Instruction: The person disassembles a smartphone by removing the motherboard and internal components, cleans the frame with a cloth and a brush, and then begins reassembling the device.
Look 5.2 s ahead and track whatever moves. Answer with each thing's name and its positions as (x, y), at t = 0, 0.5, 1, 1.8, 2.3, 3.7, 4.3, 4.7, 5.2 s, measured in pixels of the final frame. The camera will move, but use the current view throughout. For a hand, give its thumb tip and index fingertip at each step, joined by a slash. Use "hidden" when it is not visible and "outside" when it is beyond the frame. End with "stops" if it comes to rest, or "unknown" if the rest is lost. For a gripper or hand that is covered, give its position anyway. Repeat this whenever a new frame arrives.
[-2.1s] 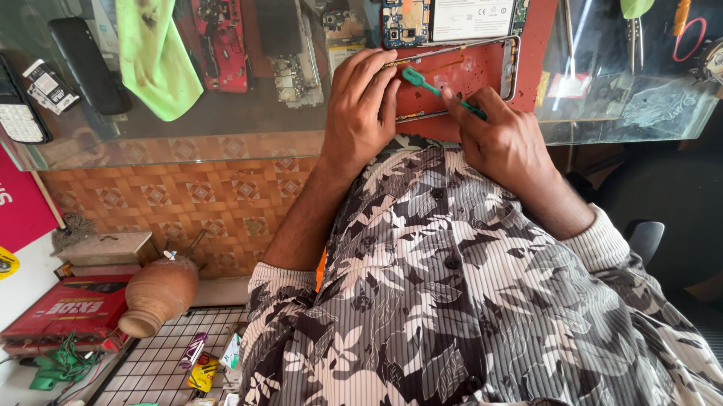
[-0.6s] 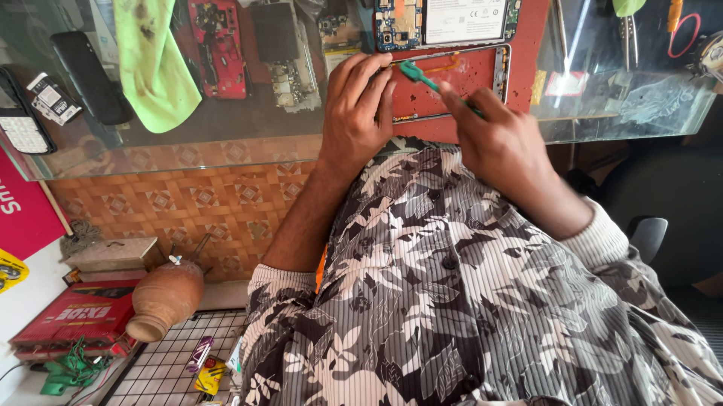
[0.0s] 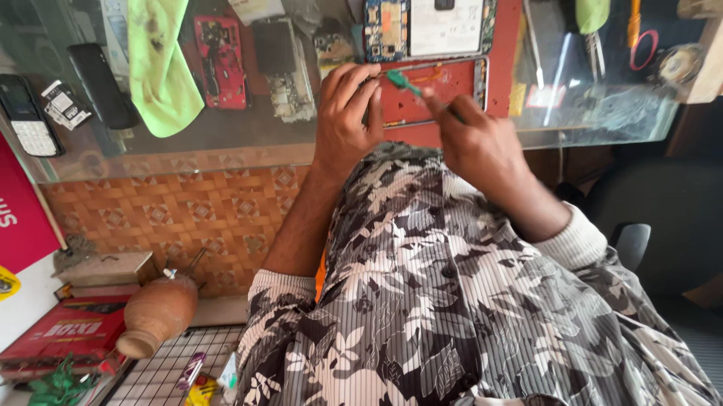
green toothbrush: (423, 96) (432, 93) (433, 99) (573, 26) stops
silver phone frame: (429, 92) (425, 88) (421, 84) (418, 112) (441, 83) (434, 114) (439, 91) (435, 84) (438, 85)
left hand: (376, 87)/(378, 78) (376, 80)/(377, 73) (371, 76)/(371, 71) (367, 84)/(358, 77) (367, 107)/(372, 96) (367, 115)/(380, 104) (371, 103)/(380, 93) (370, 98)/(378, 88) (373, 101)/(383, 91)
right hand: (450, 126)/(429, 93) (458, 115)/(431, 87) (458, 116)/(427, 87) (521, 59)/(533, 36) (484, 58)/(470, 57) (426, 102)/(424, 91) (425, 64)/(422, 51) (419, 57)/(404, 51) (429, 57)/(395, 51)

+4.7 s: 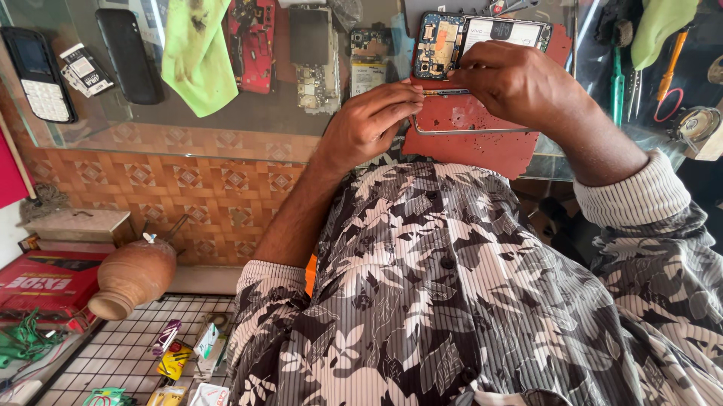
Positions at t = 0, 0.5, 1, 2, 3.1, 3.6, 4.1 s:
right hand: (463, 84)/(450, 76) (472, 85)/(442, 75) (453, 78)/(448, 68) (450, 74)/(445, 64) (447, 74)/(437, 63) (451, 86)/(447, 69) (497, 61)/(495, 56)

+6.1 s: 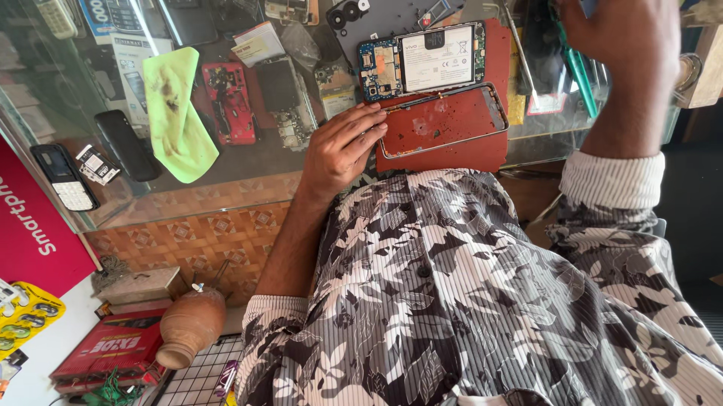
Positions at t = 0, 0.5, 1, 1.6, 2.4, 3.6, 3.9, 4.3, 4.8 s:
silver phone frame: (443, 121) (443, 123) (441, 123) (440, 122) (428, 123) (431, 124) (432, 124) (434, 123) (438, 121)
black motherboard cover: hidden hidden hidden (441, 44) (375, 67) (374, 67) (376, 70) (379, 69) (387, 88)
green cleaning cloth: hidden (672, 1) (649, 9) (615, 21) stops

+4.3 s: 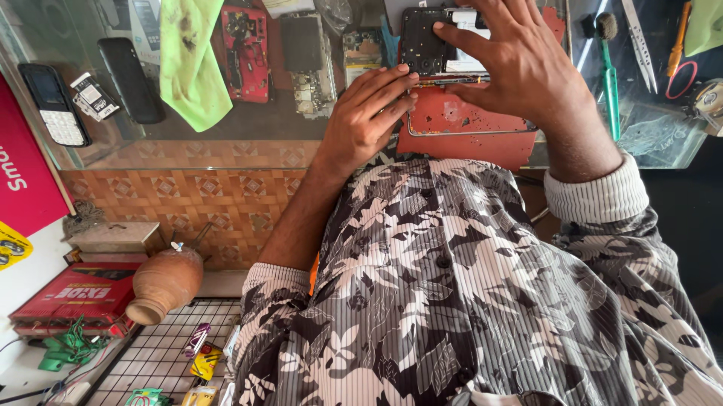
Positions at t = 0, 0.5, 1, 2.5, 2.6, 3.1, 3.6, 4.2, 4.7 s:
silver phone frame: (469, 108) (473, 107) (473, 102) (475, 118) stops
black motherboard cover: (424, 41) (428, 65) stops
left hand: (399, 109)/(411, 96) (400, 109)/(412, 96) (403, 103)/(413, 91) (404, 112)/(416, 91) stops
right hand: (457, 90)/(442, 31) (481, 88)/(455, 38) (493, 92)/(463, 43) (600, 81)/(624, 77) (602, 90)/(628, 85) (598, 93)/(638, 84) (588, 81)/(641, 63) (576, 98)/(632, 86) (580, 98)/(641, 82)

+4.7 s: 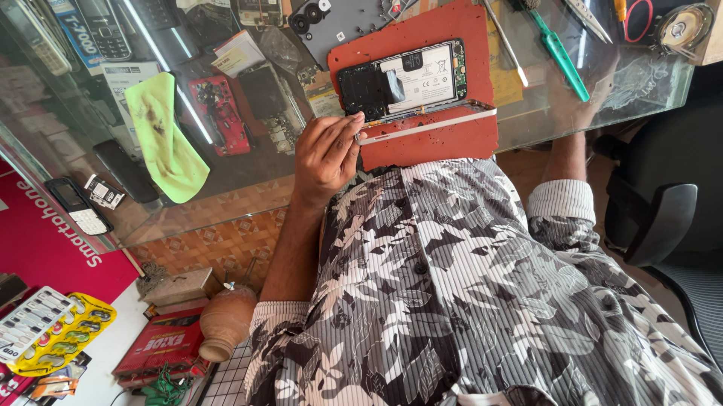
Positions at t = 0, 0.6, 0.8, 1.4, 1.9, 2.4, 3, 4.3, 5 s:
silver phone frame: (427, 122) (428, 123) (426, 121) (414, 101) (400, 83) (403, 88) (402, 89) (406, 89) (404, 97)
opened smartphone with white battery: (401, 81) (401, 81) (401, 81) (401, 81) (401, 81) (403, 87) (402, 89) (406, 88) (404, 95)
left hand: (362, 134)/(361, 116) (363, 134)/(361, 116) (361, 134)/(361, 115) (359, 130)/(343, 108) (352, 120)/(330, 94) (373, 136)/(347, 83) (365, 131)/(344, 79) (373, 136)/(352, 75) (371, 112)/(371, 91)
right hand: (552, 60)/(612, 26) (558, 41)/outside (557, 36)/outside (528, 56)/(569, 4) (483, 134)/(493, 87) (449, 112)/(445, 32) (448, 118)/(450, 41) (437, 118)/(466, 42) (433, 94)/(434, 82)

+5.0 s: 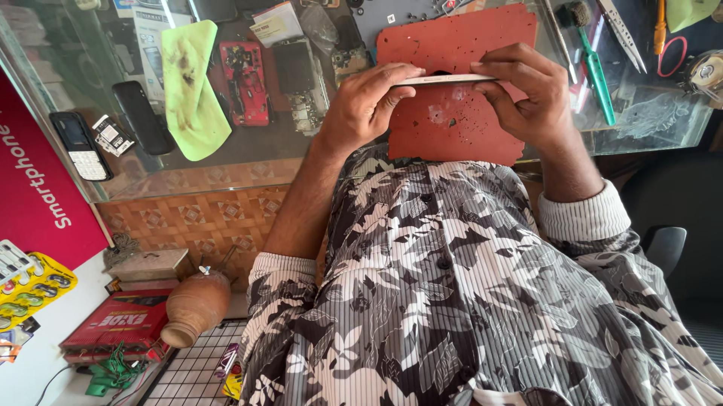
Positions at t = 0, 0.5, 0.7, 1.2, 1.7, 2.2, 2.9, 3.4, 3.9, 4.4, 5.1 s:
silver phone frame: (447, 80) (449, 82) (447, 76) (446, 102) (475, 107) (479, 107) (473, 112) (480, 114) (479, 107) (479, 118) (473, 121)
opened smartphone with white battery: (447, 79) (449, 81) (447, 76) (446, 101) (475, 104) (479, 104) (473, 110) (480, 112) (479, 105) (479, 116) (473, 118)
left hand: (411, 90)/(416, 69) (429, 93)/(436, 71) (430, 86)/(442, 61) (408, 115)/(428, 92) (446, 119)/(449, 102) (449, 117)/(456, 104) (456, 120)/(461, 106) (456, 124)/(476, 97) (452, 119)/(472, 91) (454, 123)/(461, 110) (444, 124)/(443, 116)
right hand: (475, 83)/(480, 69) (464, 88)/(471, 78) (462, 79)/(466, 74) (478, 104)/(488, 77) (479, 111)/(493, 94) (486, 110)/(495, 97) (475, 110)/(481, 102) (492, 118)/(509, 105) (491, 109)/(504, 96) (469, 130)/(496, 97) (481, 133)/(509, 108)

